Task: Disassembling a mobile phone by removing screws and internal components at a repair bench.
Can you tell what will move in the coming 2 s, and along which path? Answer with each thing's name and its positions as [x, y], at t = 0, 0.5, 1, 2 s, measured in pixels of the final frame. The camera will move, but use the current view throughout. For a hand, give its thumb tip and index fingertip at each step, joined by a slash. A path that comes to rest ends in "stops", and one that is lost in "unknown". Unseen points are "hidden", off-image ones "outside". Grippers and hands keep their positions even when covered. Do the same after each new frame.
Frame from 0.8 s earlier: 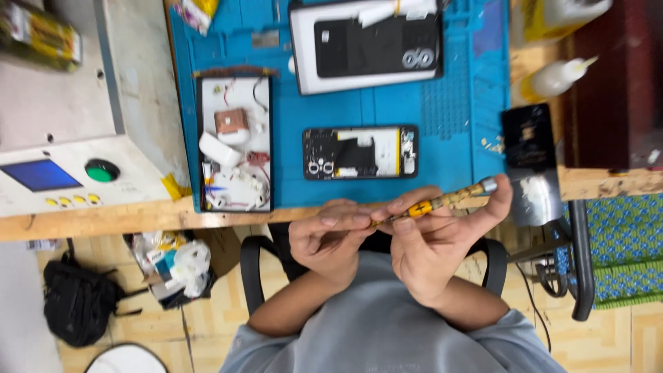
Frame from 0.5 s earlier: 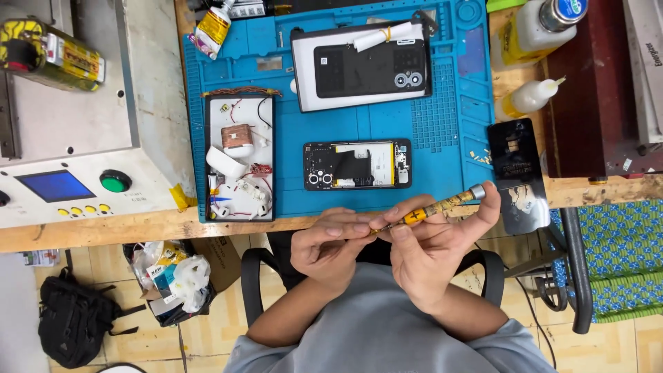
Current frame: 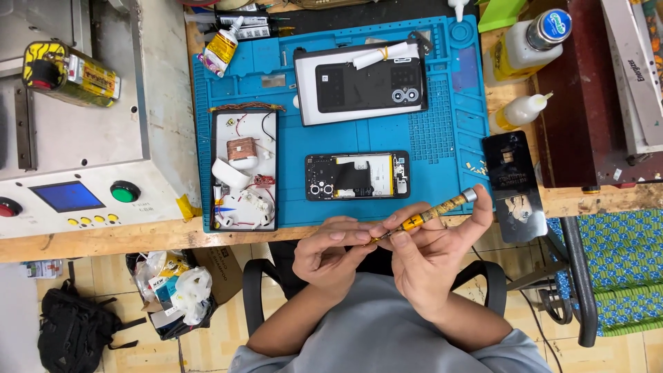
yellow precision screwdriver: [428, 216] [429, 210] [443, 174] [410, 182]
left hand: [374, 249]/[340, 238] [377, 246]/[338, 232] [384, 216]/[386, 207] [374, 215]/[373, 200]
right hand: [399, 228]/[472, 190] [402, 225]/[472, 185] [427, 181]/[469, 166] [410, 194]/[420, 178]

